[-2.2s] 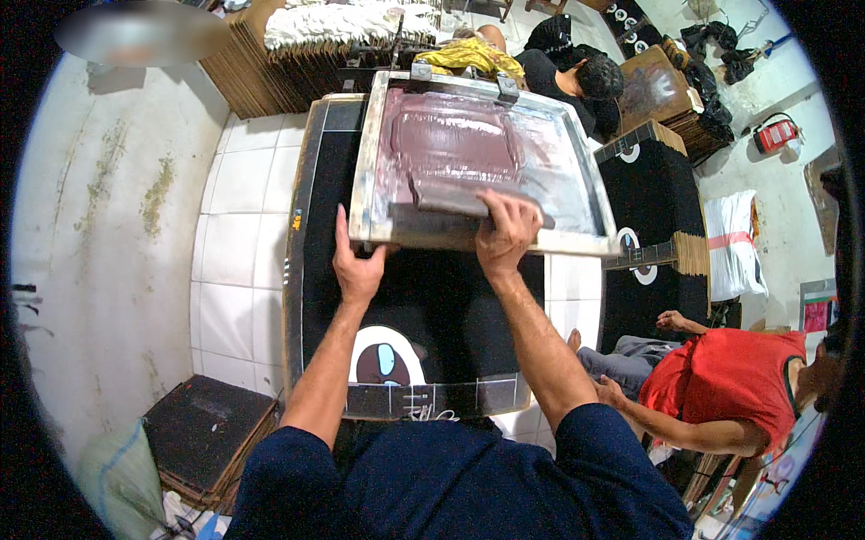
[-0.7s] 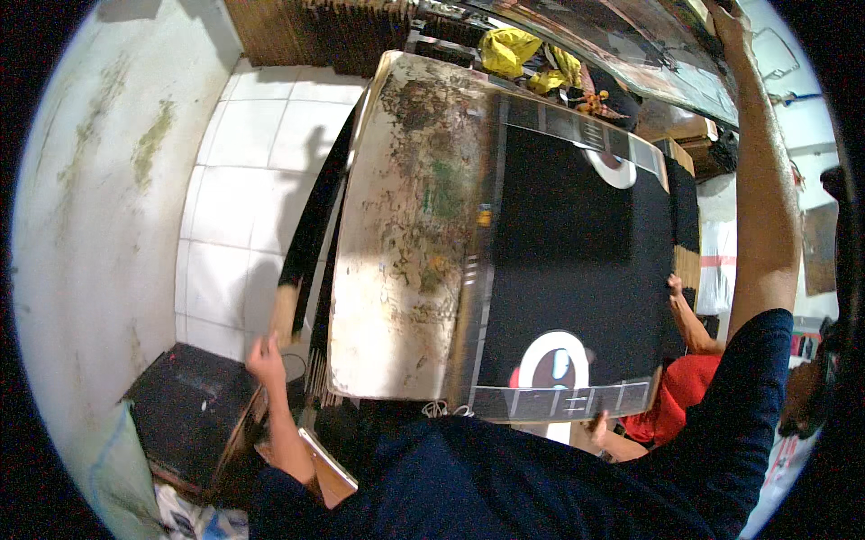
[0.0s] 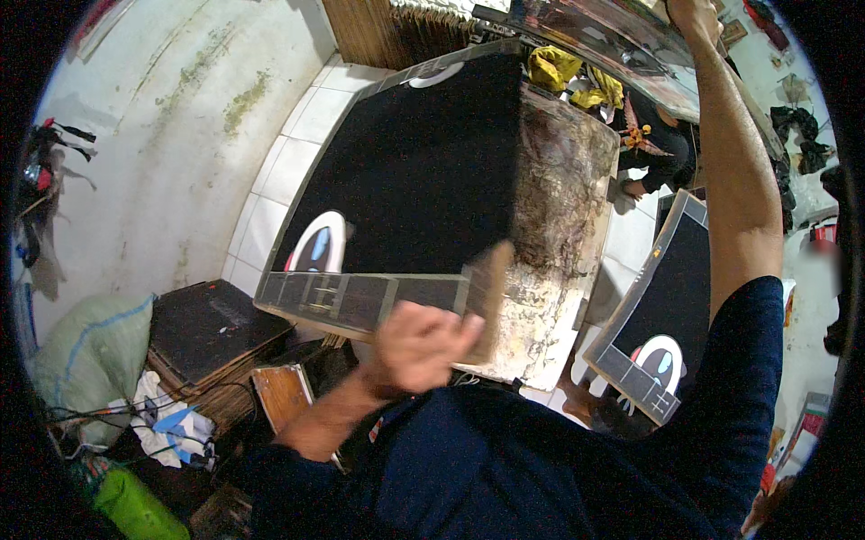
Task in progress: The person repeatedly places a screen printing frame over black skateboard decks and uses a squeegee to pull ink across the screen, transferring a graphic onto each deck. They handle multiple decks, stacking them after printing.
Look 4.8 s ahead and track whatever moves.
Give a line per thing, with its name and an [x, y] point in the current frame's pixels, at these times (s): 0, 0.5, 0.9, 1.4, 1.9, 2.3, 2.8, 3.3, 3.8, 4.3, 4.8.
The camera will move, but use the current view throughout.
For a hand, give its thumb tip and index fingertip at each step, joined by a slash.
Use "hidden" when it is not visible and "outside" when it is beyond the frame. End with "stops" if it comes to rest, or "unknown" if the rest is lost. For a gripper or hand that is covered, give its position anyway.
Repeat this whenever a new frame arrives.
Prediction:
hinged screen printing frame: [629, 47] [625, 46] [612, 61] [639, 80] [654, 94] [634, 81] [578, 152] [552, 177] stops
squeegee: hidden hidden hidden hidden hidden hidden [569, 175] [564, 121] [552, 151] [544, 172] [553, 154]
board with black eye-print fabric: [406, 202] [440, 195] [454, 207] [485, 240] [483, 237] [488, 238] [490, 228] stops
left hand: [445, 353]/[473, 323] [294, 239]/[274, 239] [291, 269]/[301, 283] [333, 280]/[329, 286] [343, 286]/[331, 283] [340, 273]/[325, 276] [433, 148]/[456, 160] [466, 241]/[438, 189] [468, 242]/[438, 190] [465, 241]/[439, 185] [459, 234]/[439, 189]
right hand: outside outside outside outside outside outside [590, 193]/[585, 170] [563, 126]/[563, 110] [548, 157]/[555, 145] [549, 177]/[550, 165] [557, 162]/[554, 145]

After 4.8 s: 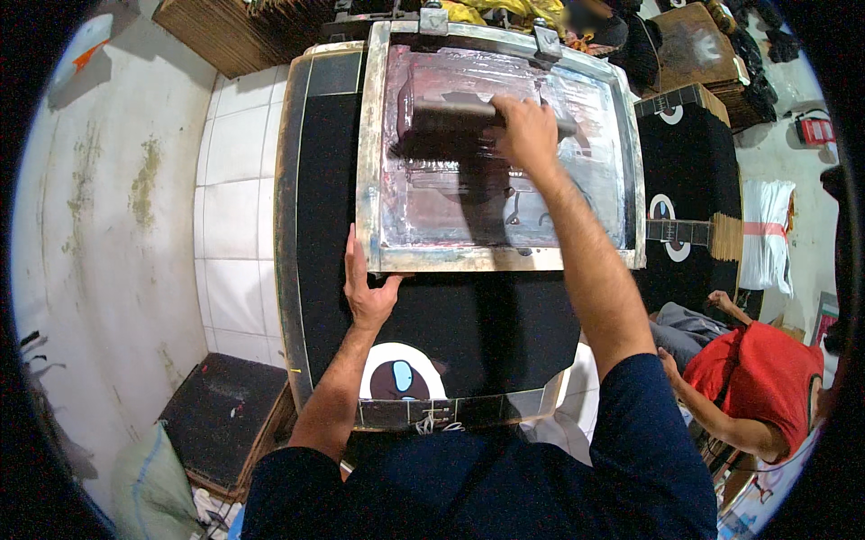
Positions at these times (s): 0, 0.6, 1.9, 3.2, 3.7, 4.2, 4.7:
hinged screen printing frame: [500, 151] [490, 153] outside outside outside outside outside
squeegee: [492, 119] [482, 51] outside hidden hidden hidden hidden
board with black eye-print fabric: hidden hidden hidden [222, 285] [194, 386] [332, 237] [382, 226]
left hand: [404, 268]/[355, 238] [407, 274]/[334, 242] [269, 275]/[259, 272] [186, 285]/[186, 304] [319, 478]/[314, 477] [380, 338]/[364, 319] [249, 368]/[264, 372]
right hand: [501, 128]/[490, 107] [485, 70]/[484, 45] unknown

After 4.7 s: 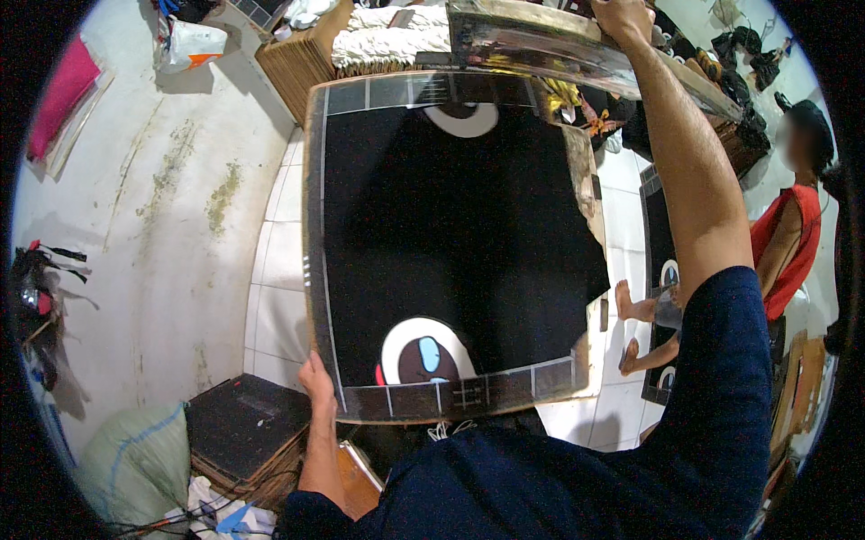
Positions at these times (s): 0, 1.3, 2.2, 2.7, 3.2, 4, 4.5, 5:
hinged screen printing frame: [574, 57] [577, 72] [581, 67] [583, 65] [561, 33] [566, 38] [558, 43] [566, 50]
board with black eye-print fabric: [453, 243] [484, 270] [484, 269] [493, 268] [501, 249] [498, 250] [493, 286] [493, 286]
left hand: [312, 351]/[323, 362] [377, 353]/[351, 348] [377, 349]/[346, 346] [404, 270]/[377, 251] [529, 169]/[506, 136] [528, 172]/[506, 140] [551, 178]/[543, 149] [597, 223]/[596, 196]

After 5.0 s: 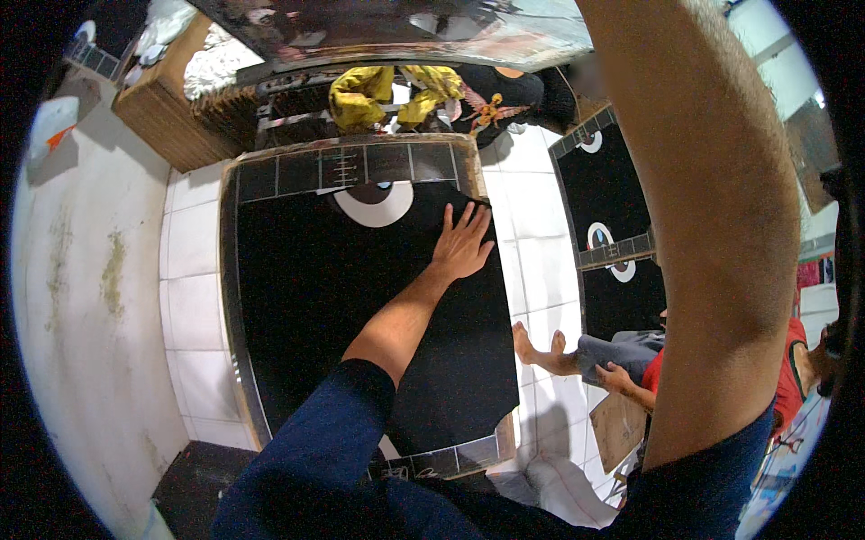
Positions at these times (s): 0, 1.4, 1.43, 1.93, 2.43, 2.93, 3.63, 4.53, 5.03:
hinged screen printing frame: [406, 32] [405, 229] [404, 226] [404, 227] [404, 227] [396, 227] [397, 227] [424, 87] [415, 49]
squeegee: hidden [388, 195] [390, 204] [387, 171] [396, 232] [396, 218] [395, 249] outside outside
left hand: [490, 242]/[484, 207] [346, 354]/[291, 321] [346, 353]/[291, 320] [349, 351]/[293, 319] [346, 342]/[292, 314] [346, 345]/[295, 325] [344, 343]/[296, 323] [232, 353]/[224, 348] [280, 446]/[290, 441]
right hand: outside [395, 193]/[389, 181] [399, 205]/[392, 196] [396, 182]/[388, 163] [403, 237]/[397, 223] [403, 231]/[399, 209] [413, 261]/[398, 245] [471, 8]/outside outside

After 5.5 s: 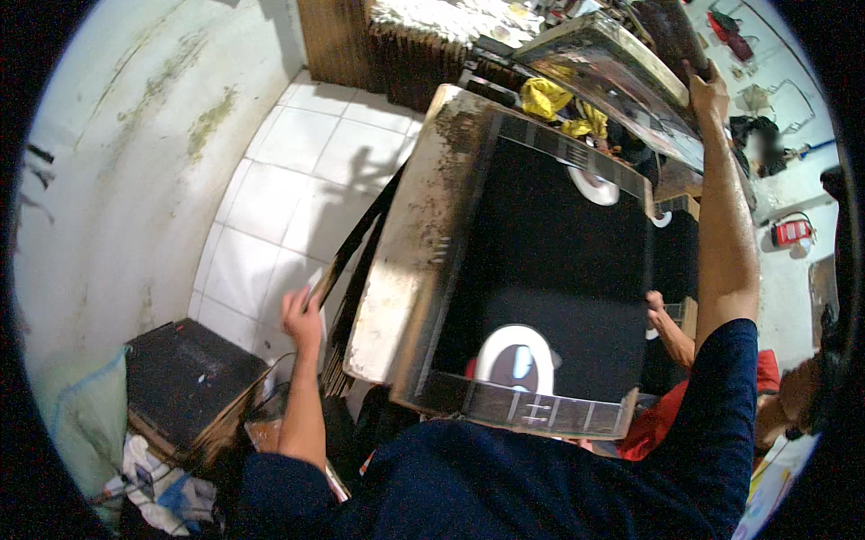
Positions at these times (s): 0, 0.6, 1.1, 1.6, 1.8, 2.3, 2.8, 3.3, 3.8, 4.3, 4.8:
hinged screen printing frame: [629, 94] [635, 105] [635, 98] [636, 109] [640, 110] [641, 117] [644, 125] [647, 126] [646, 127] [564, 204] [552, 204]
squeegee: [679, 38] [666, 42] [667, 37] [679, 56] [690, 71] hidden hidden hidden [673, 95] [558, 202] [552, 156]
board with black eye-print fabric: [354, 243] [359, 196] [422, 224] [439, 220] [443, 226] [505, 273] [488, 275] [490, 263] [499, 266] stops
left hand: [311, 297]/[304, 293] [288, 249]/[278, 244] [522, 391]/[529, 380] [301, 262]/[282, 264] [267, 287]/[275, 303] [340, 324]/[346, 343] [344, 345]/[337, 347] [353, 330]/[323, 324] [420, 252]/[392, 233] [441, 235]/[435, 249] [471, 275]/[448, 223]
right hand: [683, 59]/[699, 56] [677, 69]/[692, 59] [679, 66]/[692, 54] [680, 67]/[692, 55] [684, 70]/[698, 62] [682, 69]/[696, 63] [683, 55]/[695, 51] [691, 42]/[699, 32] [662, 99]/[677, 87] [564, 210]/[564, 193] [552, 163]/[557, 151]

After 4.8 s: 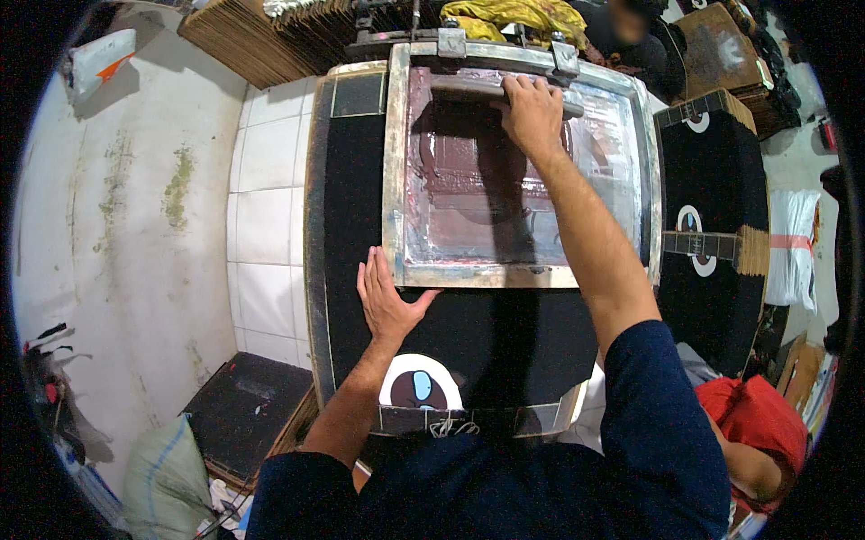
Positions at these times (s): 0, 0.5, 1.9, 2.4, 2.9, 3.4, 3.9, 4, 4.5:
hinged screen printing frame: [520, 169] [518, 168] [514, 169] [521, 173] [570, 104] outside outside stops
squeegee: [506, 99] [508, 87] [495, 77] [514, 193] outside hidden hidden hidden hidden
board with black eye-print fabric: hidden hidden hidden hidden hidden hidden [351, 299] [350, 292] [273, 295]
left hand: [435, 290]/[378, 249] [430, 290]/[380, 250] [426, 284]/[388, 255] [425, 278]/[392, 246] [378, 200]/[290, 140] [338, 361]/[349, 358] [342, 372]/[339, 366] [336, 374]/[340, 371] [255, 321]/[255, 334]
right hand: [509, 107]/[510, 89] [507, 96]/[512, 71] [506, 91]/[504, 66] [526, 202]/[516, 184] [639, 63]/[657, 21] unknown

